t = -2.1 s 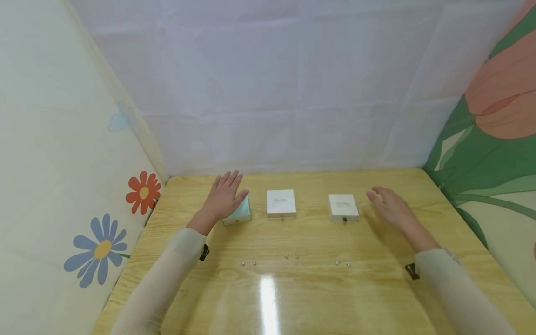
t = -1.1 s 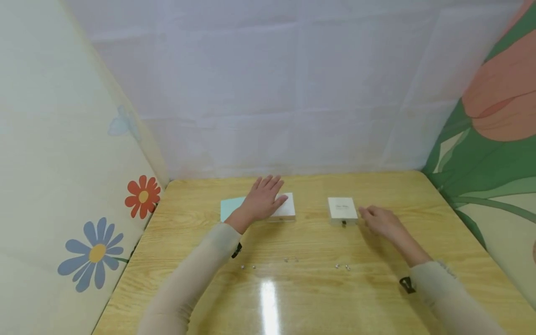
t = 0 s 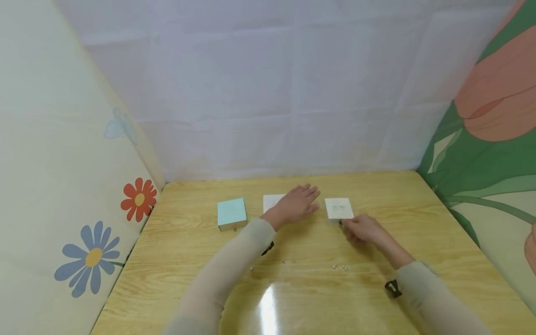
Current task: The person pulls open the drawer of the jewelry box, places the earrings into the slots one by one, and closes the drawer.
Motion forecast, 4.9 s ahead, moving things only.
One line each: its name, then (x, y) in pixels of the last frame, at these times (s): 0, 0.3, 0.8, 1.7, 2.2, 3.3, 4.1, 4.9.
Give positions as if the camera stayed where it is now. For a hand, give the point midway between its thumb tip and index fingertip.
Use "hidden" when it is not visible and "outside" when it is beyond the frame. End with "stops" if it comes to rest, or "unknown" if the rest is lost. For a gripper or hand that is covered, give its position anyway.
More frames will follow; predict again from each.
left hand: (324, 199) (331, 202) (338, 204) stops
right hand: (351, 230) (348, 231) (346, 231) (344, 232) (343, 234) (344, 236) stops

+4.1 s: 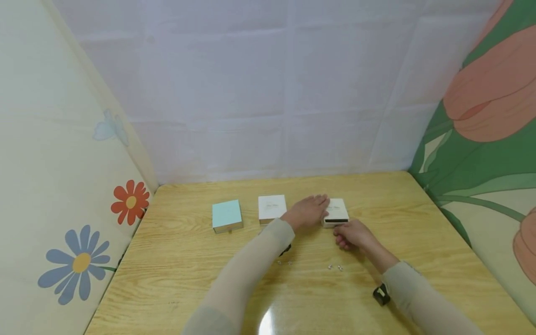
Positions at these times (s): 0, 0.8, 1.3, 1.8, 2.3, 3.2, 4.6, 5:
right hand: (340, 238) (340, 239) (340, 241) (341, 244) (342, 245) (343, 247) (344, 251) (344, 252)

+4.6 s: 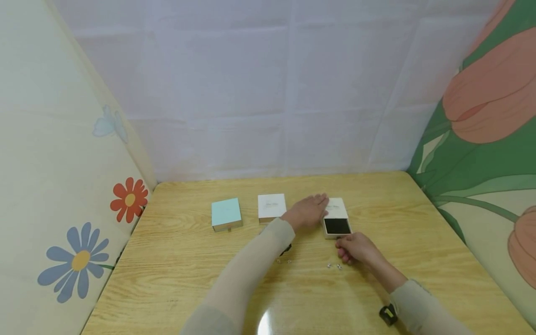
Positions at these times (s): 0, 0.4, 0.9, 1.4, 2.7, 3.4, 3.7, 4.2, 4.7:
right hand: (343, 250) (342, 251) (343, 252) (342, 253) (330, 268) stops

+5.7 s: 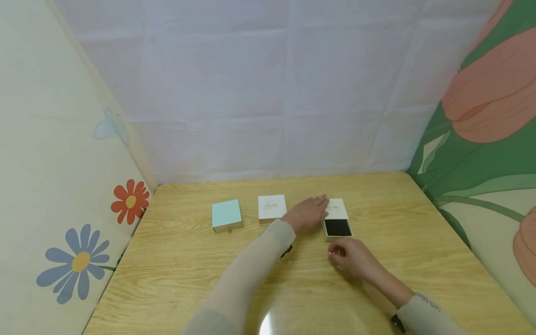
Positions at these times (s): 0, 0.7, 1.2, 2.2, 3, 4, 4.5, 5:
small silver earring: (330, 253) (332, 244) (335, 239) (338, 231) stops
right hand: (335, 258) (338, 251) (341, 245) (343, 232) (342, 230) (340, 232) stops

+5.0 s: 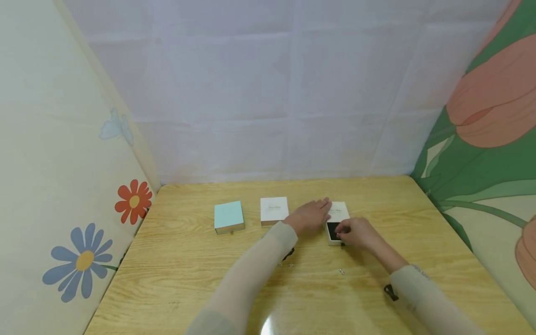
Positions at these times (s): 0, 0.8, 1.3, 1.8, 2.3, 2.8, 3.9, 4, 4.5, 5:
right hand: (343, 238) (346, 239) (346, 240) (344, 240) (344, 240) (345, 231) (349, 237) (349, 240) (349, 251) (348, 260)

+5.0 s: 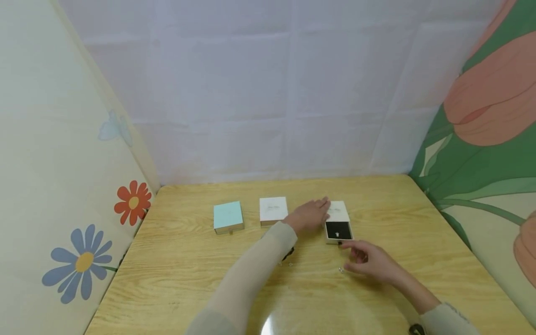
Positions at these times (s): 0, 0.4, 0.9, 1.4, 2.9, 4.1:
small silver earring: (341, 270) (341, 270) (341, 270) (341, 270) (344, 262) (345, 258)
right hand: (347, 259) (347, 264) (347, 270) (345, 274) (349, 267) (349, 263)

